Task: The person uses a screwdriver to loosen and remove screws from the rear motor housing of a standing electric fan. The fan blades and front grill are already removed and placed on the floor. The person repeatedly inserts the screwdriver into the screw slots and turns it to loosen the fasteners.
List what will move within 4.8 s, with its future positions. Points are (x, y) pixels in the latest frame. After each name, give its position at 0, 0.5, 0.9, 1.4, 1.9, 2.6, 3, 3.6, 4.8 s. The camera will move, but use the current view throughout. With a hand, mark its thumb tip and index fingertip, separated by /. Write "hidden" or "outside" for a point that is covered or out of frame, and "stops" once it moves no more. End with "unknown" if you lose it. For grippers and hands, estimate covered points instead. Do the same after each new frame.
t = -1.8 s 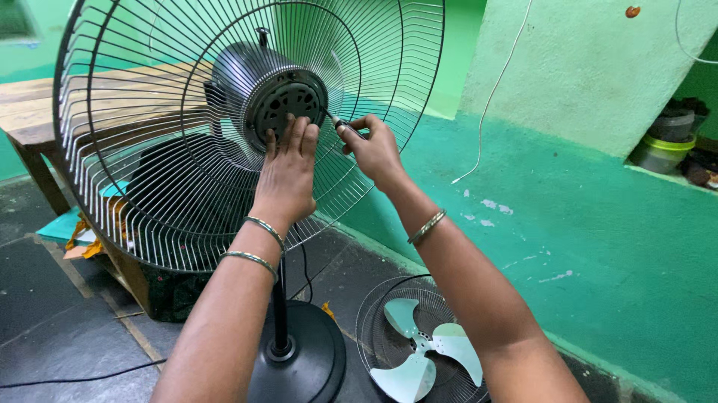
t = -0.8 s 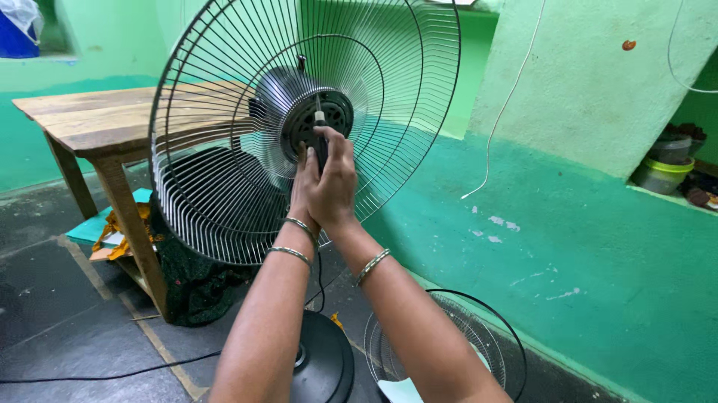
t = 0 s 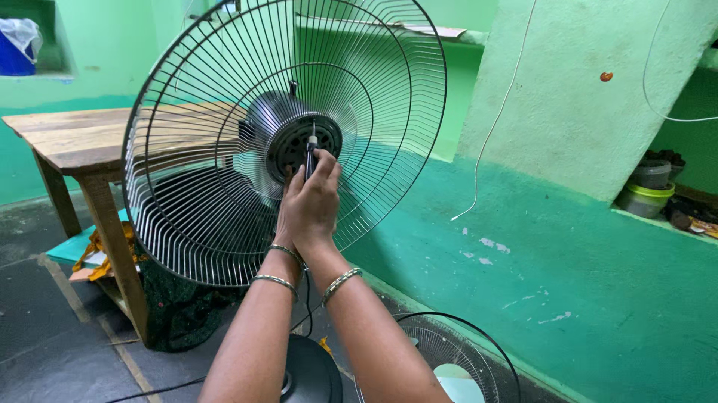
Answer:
black-handled screwdriver: (312, 152) (310, 153) (328, 140) (337, 138) stops
left hand: (298, 171)/(315, 161) (309, 180)/(314, 166) (314, 212)/(321, 163) stops
right hand: (302, 167)/(321, 153) (302, 167)/(315, 149) (343, 158)/(332, 136) (344, 127)/(346, 145) (329, 141)/(348, 142) (331, 132)/(345, 137) (332, 139)/(348, 138) stops

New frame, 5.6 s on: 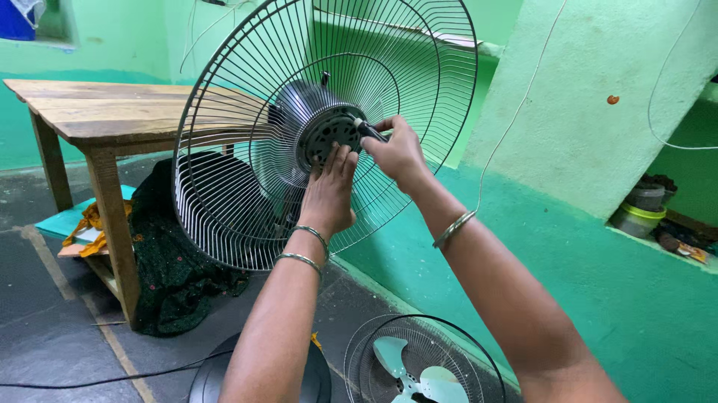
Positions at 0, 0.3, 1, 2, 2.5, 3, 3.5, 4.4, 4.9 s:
right hand: (366, 136)/(379, 131) (364, 136)/(377, 132) (364, 133)/(378, 141) (367, 118)/(369, 145) (362, 131)/(378, 135) (361, 124)/(373, 138) (371, 119)/(369, 146) (368, 138)/(372, 118) (361, 133)/(362, 142)

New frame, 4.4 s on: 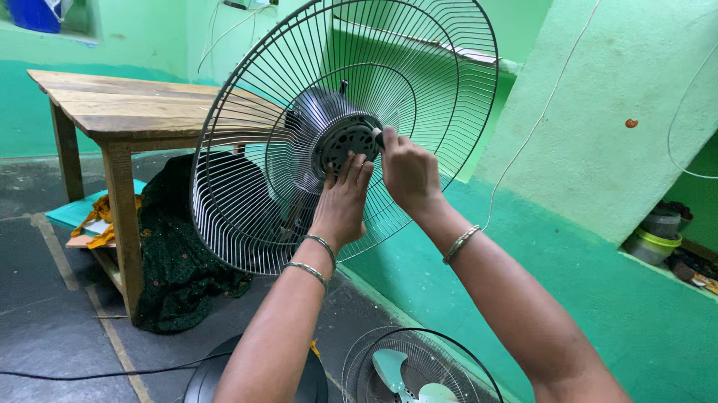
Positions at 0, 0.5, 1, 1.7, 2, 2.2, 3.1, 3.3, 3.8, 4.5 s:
black-handled screwdriver: (380, 138) (379, 148) (369, 187) (356, 162) (366, 161) (366, 162) (360, 164) (361, 166) (392, 155) (389, 151)
left hand: (350, 215)/(369, 163) (349, 215)/(372, 161) (348, 204)/(364, 164) (339, 200)/(344, 185) (350, 191)/(353, 173) (350, 192)/(353, 172) (347, 193)/(341, 174) (357, 199)/(354, 174) (349, 204)/(365, 165) (343, 211)/(365, 167)
right hand: (383, 149)/(389, 129) (376, 144)/(376, 152) (367, 202)/(375, 186) (349, 175)/(365, 158) (357, 170)/(373, 159) (359, 170)/(374, 159) (350, 171)/(367, 165) (354, 169)/(366, 166) (391, 161)/(400, 148) (387, 159)/(396, 146)

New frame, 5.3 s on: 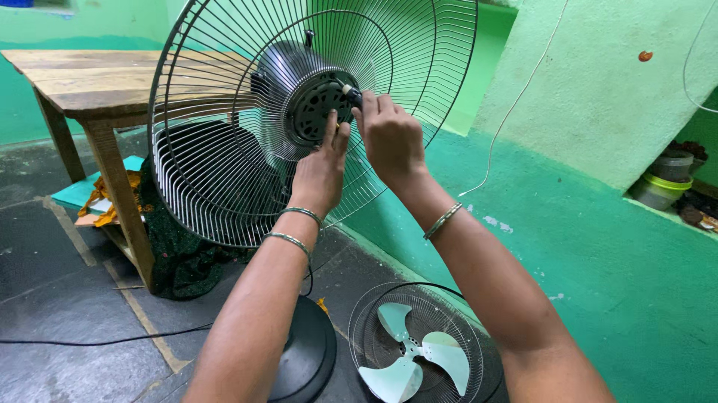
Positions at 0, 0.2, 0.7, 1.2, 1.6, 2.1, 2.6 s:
black-handled screwdriver: (355, 96) (349, 96) (348, 93) (355, 97) (353, 96) (353, 102) (306, 150)
left hand: (325, 174)/(343, 121) (325, 177)/(340, 122) (326, 179)/(339, 125) (324, 179)/(341, 127) (328, 182)/(342, 125) (327, 181)/(344, 126) (342, 160)/(348, 124)
right hand: (356, 111)/(368, 93) (352, 111)/(366, 93) (349, 91)/(364, 108) (352, 102)/(370, 104) (347, 102)/(368, 100) (360, 94)/(359, 123) (308, 159)/(320, 144)

